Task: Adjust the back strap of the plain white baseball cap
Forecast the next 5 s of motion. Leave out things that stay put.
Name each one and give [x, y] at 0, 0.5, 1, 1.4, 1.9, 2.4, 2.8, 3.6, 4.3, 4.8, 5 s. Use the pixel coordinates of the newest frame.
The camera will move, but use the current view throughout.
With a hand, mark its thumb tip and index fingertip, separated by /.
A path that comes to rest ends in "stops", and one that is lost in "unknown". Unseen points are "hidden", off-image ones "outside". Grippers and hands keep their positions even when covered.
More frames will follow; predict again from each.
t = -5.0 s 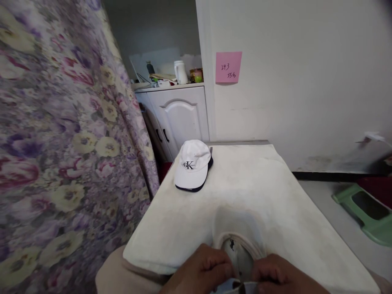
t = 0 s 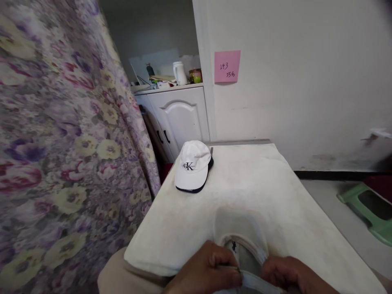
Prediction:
pale baseball cap with polo logo: [242, 252] [257, 254] [250, 241] [246, 243] [242, 254] [241, 256] [231, 255] [235, 254] [232, 249] stops
left hand: [242, 285]/[242, 291] [247, 278]/[251, 284] outside/[274, 281] [257, 290]/[256, 268] [235, 283]/[237, 266] [227, 290]/[235, 260] [235, 292]/[235, 272] outside/[242, 264] [234, 281]/[237, 264] [241, 289]/[239, 268] [242, 287]/[238, 267]

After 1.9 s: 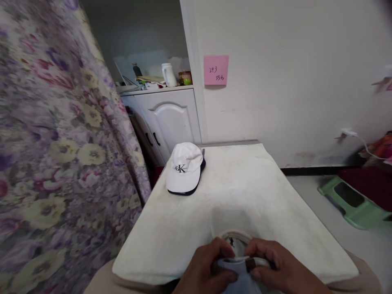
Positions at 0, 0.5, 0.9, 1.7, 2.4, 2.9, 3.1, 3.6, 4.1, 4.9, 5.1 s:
pale baseball cap with polo logo: [236, 252] [235, 253] [226, 254] [229, 253] [227, 248] [226, 246] [226, 246] [225, 244] stops
left hand: [230, 281]/[232, 264] [223, 289]/[230, 259] [230, 290]/[230, 270] [234, 293]/[237, 260] [229, 279]/[232, 262] [237, 286]/[234, 266] [238, 284]/[233, 265] [242, 284]/[237, 263] [243, 283]/[237, 264] [247, 283]/[241, 264] [248, 280]/[242, 263]
right hand: [253, 280]/[247, 270] [243, 269]/[247, 267] [244, 281]/[244, 278] [252, 276]/[247, 274] [242, 268]/[235, 259] [238, 261]/[247, 271] [238, 258]/[248, 269] [245, 272]/[250, 268] [240, 268]/[246, 269] [246, 272]/[248, 266] [245, 270]/[248, 268]

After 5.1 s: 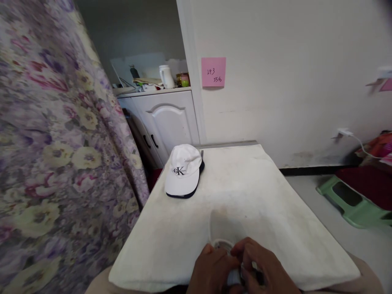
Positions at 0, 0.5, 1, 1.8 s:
left hand: [250, 287]/[244, 268] [246, 286]/[241, 271] [250, 287]/[241, 275] outside/[240, 277]

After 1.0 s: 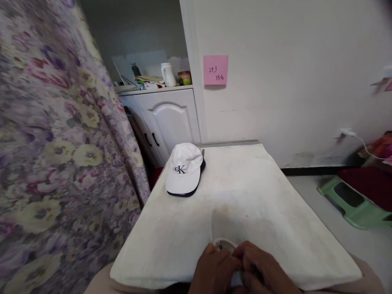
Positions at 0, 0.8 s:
left hand: [251, 286]/[241, 274] outside/[241, 276]
right hand: [246, 280]/[253, 278] [244, 272]/[251, 276]

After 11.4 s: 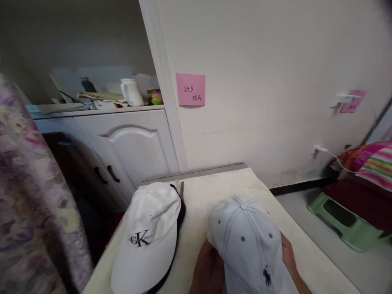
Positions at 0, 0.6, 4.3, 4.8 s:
pale baseball cap with polo logo: [250, 247] [245, 245] [251, 255] [245, 254]
left hand: [225, 248]/[226, 231] [220, 245]/[219, 227] [230, 255]/[223, 232] [222, 246]/[217, 229]

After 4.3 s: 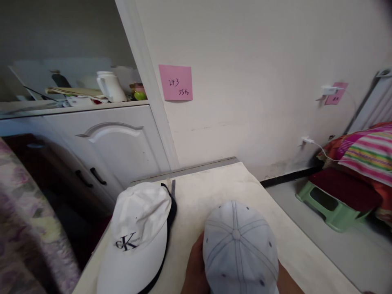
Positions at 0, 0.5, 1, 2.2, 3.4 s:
pale baseball cap with polo logo: [240, 249] [234, 249] [221, 246] stops
left hand: [219, 252]/[212, 229] [211, 243]/[207, 227] [207, 237]/[203, 225] [208, 236]/[202, 222] [191, 225]/[196, 224]

